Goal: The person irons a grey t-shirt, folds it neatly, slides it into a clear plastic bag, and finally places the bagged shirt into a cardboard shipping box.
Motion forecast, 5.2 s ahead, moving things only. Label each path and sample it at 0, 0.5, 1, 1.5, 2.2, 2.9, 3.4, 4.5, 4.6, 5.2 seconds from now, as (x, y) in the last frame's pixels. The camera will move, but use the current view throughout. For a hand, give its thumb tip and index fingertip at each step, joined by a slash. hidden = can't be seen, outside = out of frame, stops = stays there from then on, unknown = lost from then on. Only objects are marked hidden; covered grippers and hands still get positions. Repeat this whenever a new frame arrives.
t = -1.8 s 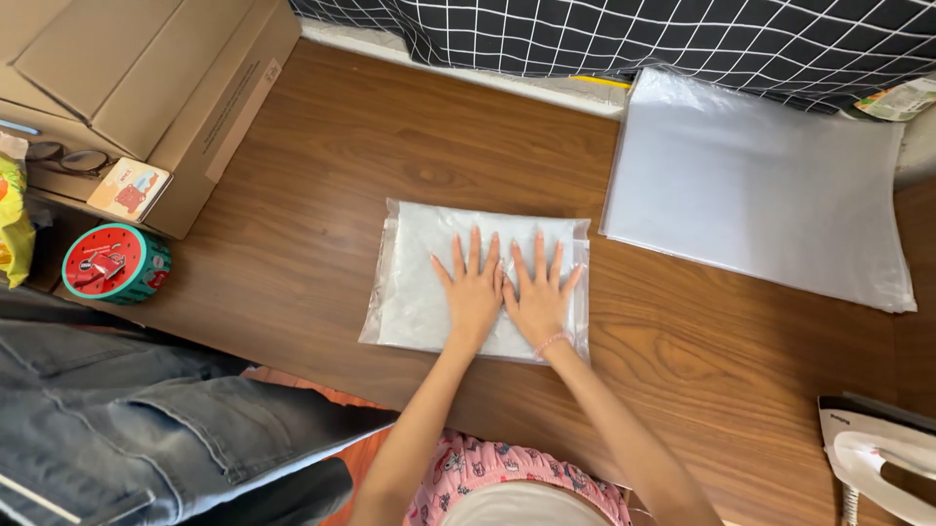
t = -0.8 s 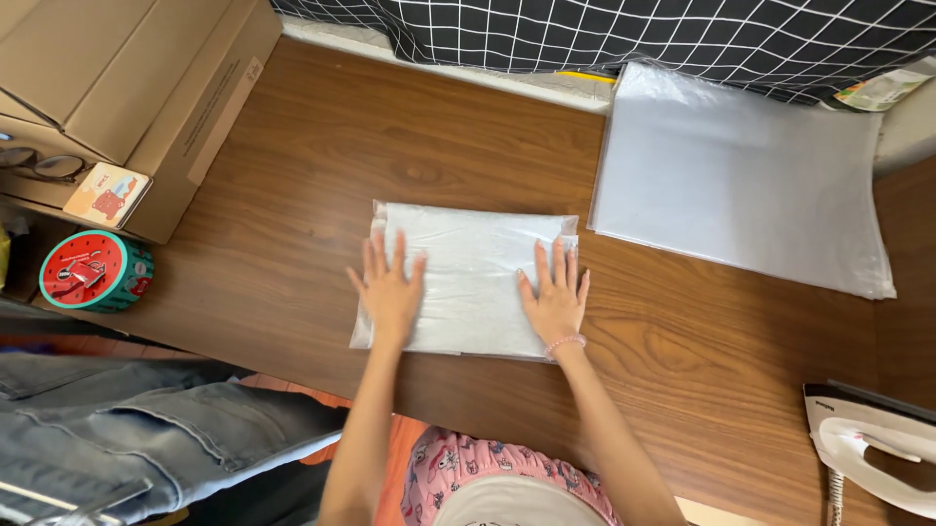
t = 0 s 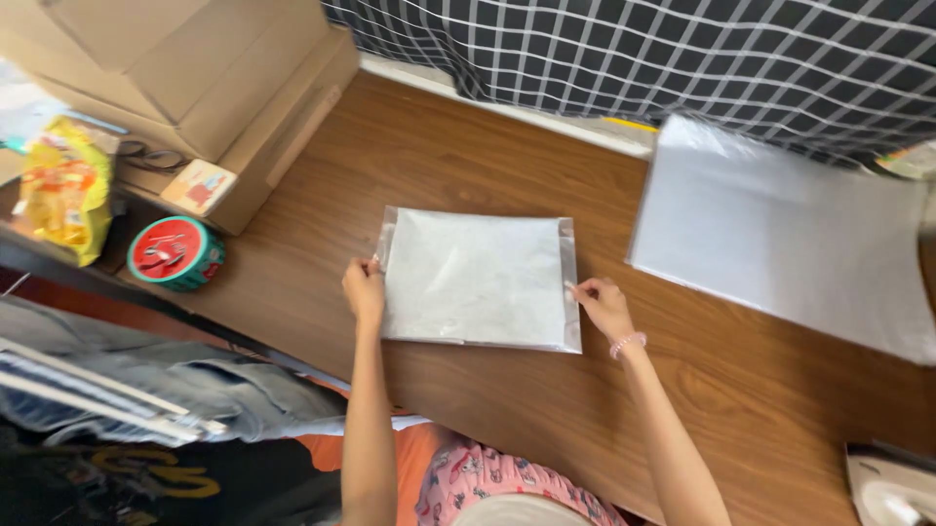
grey t-shirt in clear plastic bag: (478, 279) (377, 270) stops
left hand: (371, 262)/(372, 266) (350, 236)/(352, 239) (640, 237)/(646, 248) outside outside outside outside outside unknown
right hand: (571, 291)/(575, 291) (553, 225)/(547, 230) (874, 440)/(854, 431) outside unknown

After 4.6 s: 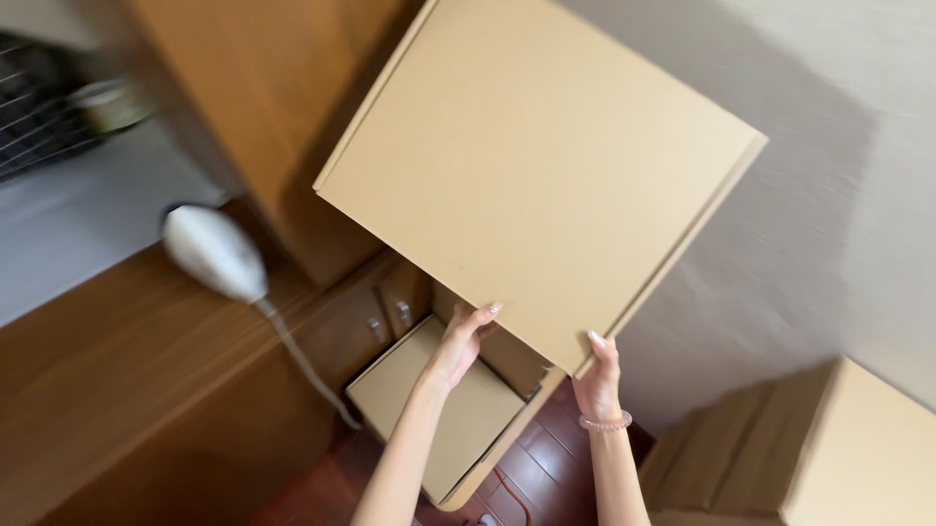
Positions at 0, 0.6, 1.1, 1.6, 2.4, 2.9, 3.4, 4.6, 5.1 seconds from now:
cardboard shipping box: (538, 172) (181, 295) outside outside outside outside outside hidden hidden
left hand: (502, 306)/(487, 289) outside outside outside outside outside outside outside outside
right hand: (596, 343)/(599, 320) (439, 372)/(424, 340) (140, 430)/(141, 421) (108, 362)/(136, 375) (71, 301)/(111, 319) (85, 332)/(111, 341) (33, 312)/(50, 316) unknown

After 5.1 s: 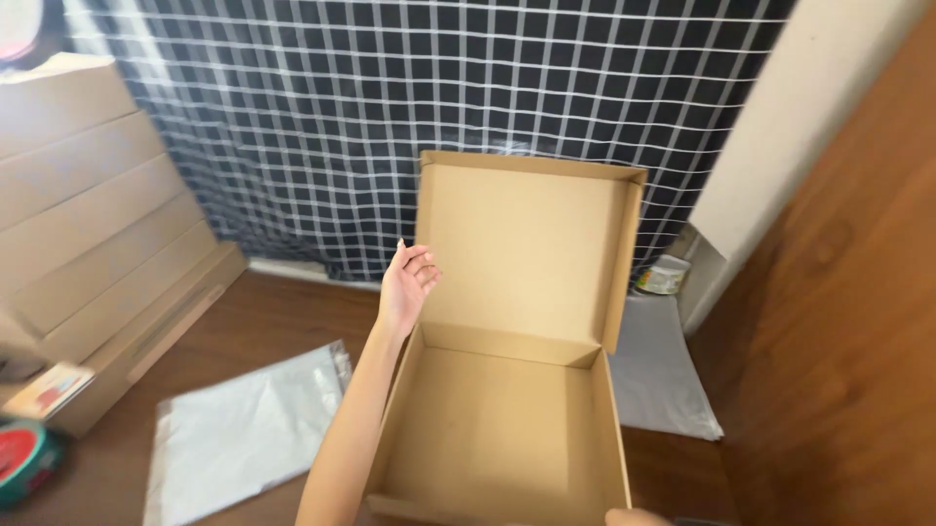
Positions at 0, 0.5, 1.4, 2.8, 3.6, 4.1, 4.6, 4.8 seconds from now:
grey t-shirt in clear plastic bag: (246, 435) (246, 435) (268, 424) (504, 453) (502, 413) (500, 419) (500, 419) hidden
cardboard shipping box: hidden hidden (507, 383) (507, 383) (507, 383) (508, 372) (512, 388) (501, 428)
left hand: (399, 244)/(423, 250) (230, 373)/(262, 365) (195, 453)/(169, 456) (406, 397)/(409, 405) (426, 374)/(418, 371) (420, 328)/(417, 317) (394, 368)/(395, 356) (384, 372)/(392, 366)

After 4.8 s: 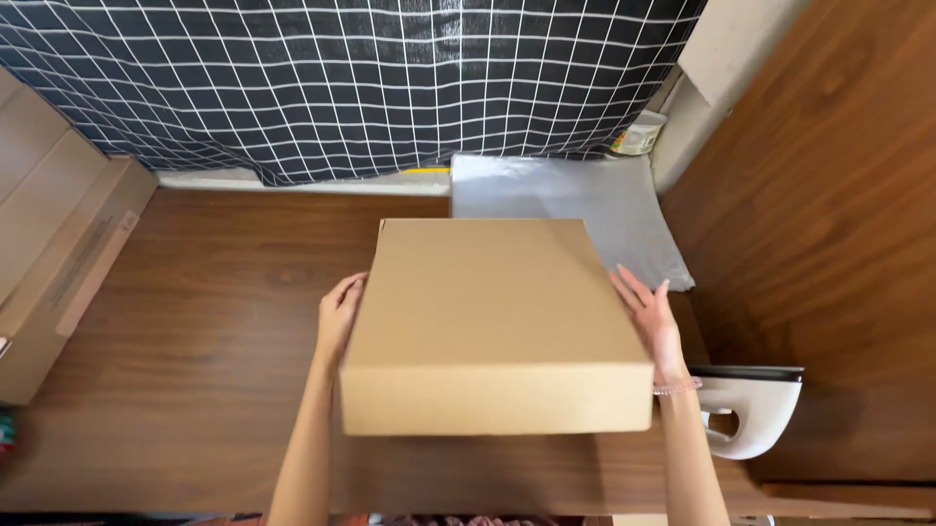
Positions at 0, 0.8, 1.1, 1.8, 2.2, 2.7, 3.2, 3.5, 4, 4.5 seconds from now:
cardboard shipping box: (494, 319) (484, 325) (484, 326) (484, 308) (486, 313) (489, 311) (525, 423) outside outside outside
left hand: (358, 282)/(365, 273) (378, 359)/(364, 342) (377, 360)/(371, 365) (360, 378)/(366, 366) (382, 354)/(373, 367) (377, 390)/(380, 377) (361, 498)/(372, 458) outside outside outside
right hand: (662, 281)/(619, 266) (585, 366)/(590, 339) (584, 368)/(588, 339) (546, 411)/(587, 377) (613, 362)/(615, 358) (612, 383)/(608, 368) outside outside outside outside

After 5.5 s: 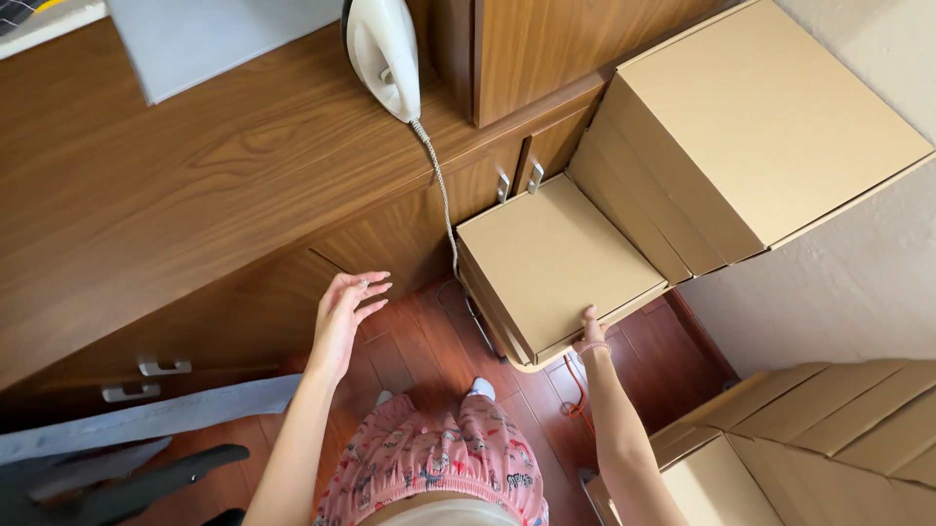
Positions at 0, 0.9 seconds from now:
right hand: (587, 299)/(605, 317) (570, 316)/(591, 320)

